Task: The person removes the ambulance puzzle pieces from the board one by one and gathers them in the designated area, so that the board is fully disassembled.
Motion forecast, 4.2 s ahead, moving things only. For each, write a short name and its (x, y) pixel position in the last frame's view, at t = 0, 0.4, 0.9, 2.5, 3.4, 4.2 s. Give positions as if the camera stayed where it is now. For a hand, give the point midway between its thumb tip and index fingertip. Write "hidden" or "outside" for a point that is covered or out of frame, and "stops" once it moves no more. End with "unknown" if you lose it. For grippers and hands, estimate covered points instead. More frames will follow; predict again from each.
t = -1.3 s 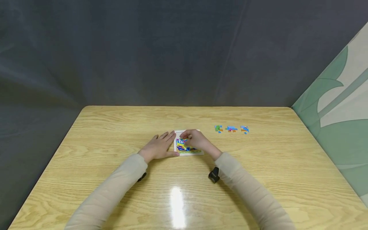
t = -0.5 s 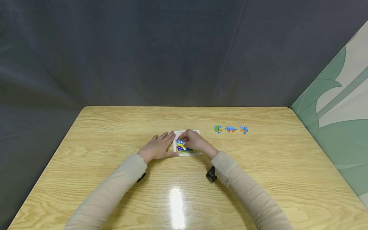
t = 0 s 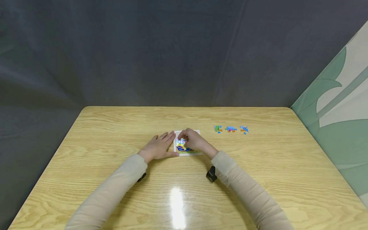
puzzle piece with ambulance eyes: (181, 142) (181, 142) (181, 142) (181, 140) (208, 134) (218, 136)
right hand: (187, 143) (187, 143) (187, 142) (187, 139) (214, 133) (225, 135)

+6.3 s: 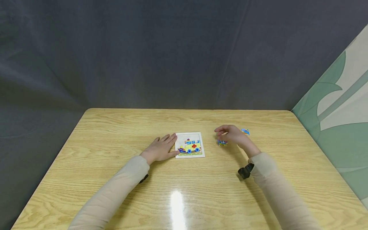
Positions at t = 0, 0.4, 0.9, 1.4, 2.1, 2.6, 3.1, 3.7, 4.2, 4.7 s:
puzzle piece with siren and window: (189, 144) (189, 144) (189, 144) (189, 144) (189, 144) (189, 144) (189, 143) (190, 143) (192, 142) (202, 136)
right hand: (221, 135) (210, 136) (201, 140) (195, 142) (194, 143) (194, 143) (193, 142) (195, 140) (199, 139) (209, 132)

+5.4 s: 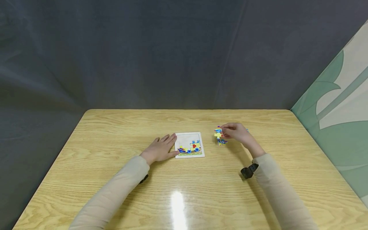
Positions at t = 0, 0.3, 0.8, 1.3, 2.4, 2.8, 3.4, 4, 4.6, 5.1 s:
puzzle piece with siren and window: (219, 133) (225, 134) (233, 136) (234, 140) stops
right hand: (225, 129) (232, 130) (241, 133) (242, 136) (241, 139) (241, 139) (232, 131) (209, 138) (202, 143) (200, 144)

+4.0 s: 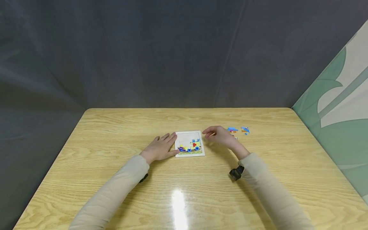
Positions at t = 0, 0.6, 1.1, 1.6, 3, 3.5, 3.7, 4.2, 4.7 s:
puzzle piece with red cross: (195, 142) (195, 142) (196, 143) (195, 143) (195, 142) (197, 141) (199, 139) (212, 133) (225, 131)
right hand: (209, 137) (202, 142) (200, 143) (200, 144) (200, 144) (201, 141) (204, 139) (218, 131) (233, 129)

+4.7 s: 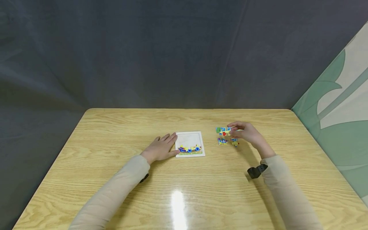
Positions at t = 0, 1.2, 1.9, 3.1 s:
puzzle piece with red cross: (225, 132) (243, 139) (247, 141) (248, 142)
right hand: (233, 130) (251, 136) (255, 139) (257, 136)

